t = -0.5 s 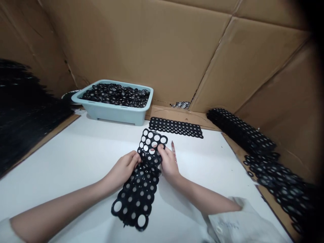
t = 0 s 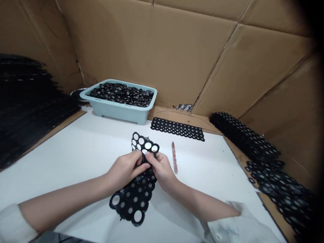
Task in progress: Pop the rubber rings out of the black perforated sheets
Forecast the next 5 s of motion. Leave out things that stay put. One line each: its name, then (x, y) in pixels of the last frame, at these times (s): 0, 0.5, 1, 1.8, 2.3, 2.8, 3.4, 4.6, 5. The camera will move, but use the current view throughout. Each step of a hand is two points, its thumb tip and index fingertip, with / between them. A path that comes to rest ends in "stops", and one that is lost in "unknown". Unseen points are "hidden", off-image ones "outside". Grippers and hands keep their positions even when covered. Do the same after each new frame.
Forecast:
black perforated rubber sheet: (140, 180) (140, 176) (141, 177) (140, 178) (137, 168) (136, 172) (135, 170) (166, 110) (139, 148)
left hand: (147, 164)/(138, 166) (143, 155)/(141, 162) (126, 135)/(130, 139) (144, 154)/(142, 163) (134, 136)/(132, 145) (138, 146)/(140, 147) (136, 143)/(136, 148) unknown
right hand: (148, 152)/(144, 159) (150, 151)/(147, 157) (147, 150)/(151, 157) (149, 151)/(149, 154) (149, 149)/(150, 149) (144, 156)/(143, 152) (149, 151)/(146, 150) (176, 96)/(176, 90) (158, 152)/(158, 150)

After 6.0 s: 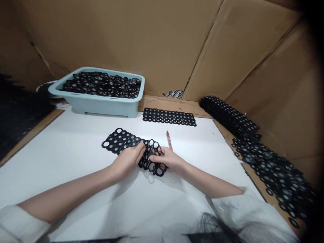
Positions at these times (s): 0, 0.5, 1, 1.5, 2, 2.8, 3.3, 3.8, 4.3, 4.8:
black perforated rubber sheet: (141, 147) (140, 146) (139, 146) (141, 147) (138, 155) (137, 155) (141, 159) (141, 162) (142, 161) (142, 159)
left hand: (144, 149)/(144, 154) (148, 155)/(145, 157) (145, 154)/(146, 156) (144, 150)/(147, 154) (135, 140)/(139, 148) (151, 160)/(150, 163) (136, 137)/(139, 140) (146, 150)/(145, 159) (148, 153)/(146, 162) (139, 145)/(141, 148)
right hand: (149, 157)/(153, 159) (149, 155)/(151, 158) (149, 158)/(150, 159) (148, 158)/(146, 158) (146, 162)/(146, 162) (148, 158)/(148, 172) (150, 157)/(147, 160) (149, 162)/(146, 163) (147, 163)/(146, 164) (151, 155)/(149, 159)

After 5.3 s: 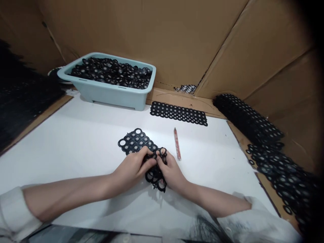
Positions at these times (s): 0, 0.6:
right hand: (156, 154)/(157, 158) (152, 162)/(158, 156)

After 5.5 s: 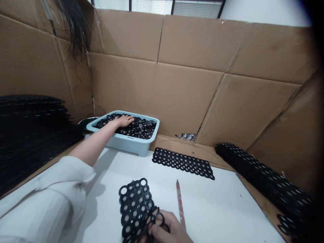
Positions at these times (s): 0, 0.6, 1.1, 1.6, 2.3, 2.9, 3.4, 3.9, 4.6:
black perforated rubber sheet: hidden (139, 215) (139, 216) (140, 224) (144, 234) (153, 242) (157, 229) (156, 227) (159, 231)
left hand: (136, 121)/(135, 118) (137, 123)/(134, 118) (137, 122)/(135, 118) (138, 120)/(137, 117) (143, 126)/(142, 121) (149, 120)/(147, 112) (151, 224)/(152, 206) (150, 229)/(152, 210) (153, 231)/(156, 214)

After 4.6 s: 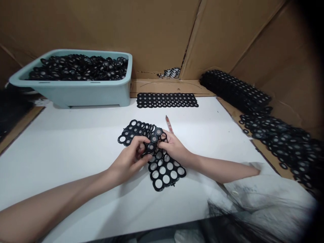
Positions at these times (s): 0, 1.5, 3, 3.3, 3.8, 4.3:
black perforated rubber sheet: (153, 152) (155, 159) (153, 163) (155, 163) (154, 157) (154, 162)
left hand: (149, 154)/(149, 143) (148, 156)/(146, 153) (147, 135)/(148, 141) (156, 142)/(152, 142) (126, 117)/(129, 123) (151, 138)/(150, 143)
right hand: (157, 144)/(152, 138) (150, 153)/(149, 143) (148, 145)/(148, 152) (149, 147)/(148, 152) (151, 139)/(154, 144) (148, 146)/(151, 147)

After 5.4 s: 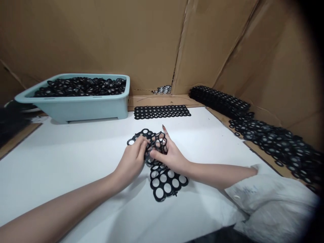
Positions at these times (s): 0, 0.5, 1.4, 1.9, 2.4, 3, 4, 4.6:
black perforated rubber sheet: (158, 164) (162, 164) (164, 167) (165, 168) (167, 169) (164, 168) (166, 172) (164, 163)
left hand: (148, 142)/(150, 148) (149, 141)/(148, 150) (142, 134)/(143, 139) (156, 151)/(152, 155) (154, 145)/(154, 153) unknown
right hand: (150, 153)/(152, 139) (151, 153)/(154, 137) (155, 153)/(150, 156) (154, 149)/(158, 155) (155, 147)/(155, 155) (155, 150)/(156, 157) (152, 157)/(152, 160) (154, 151)/(152, 156)

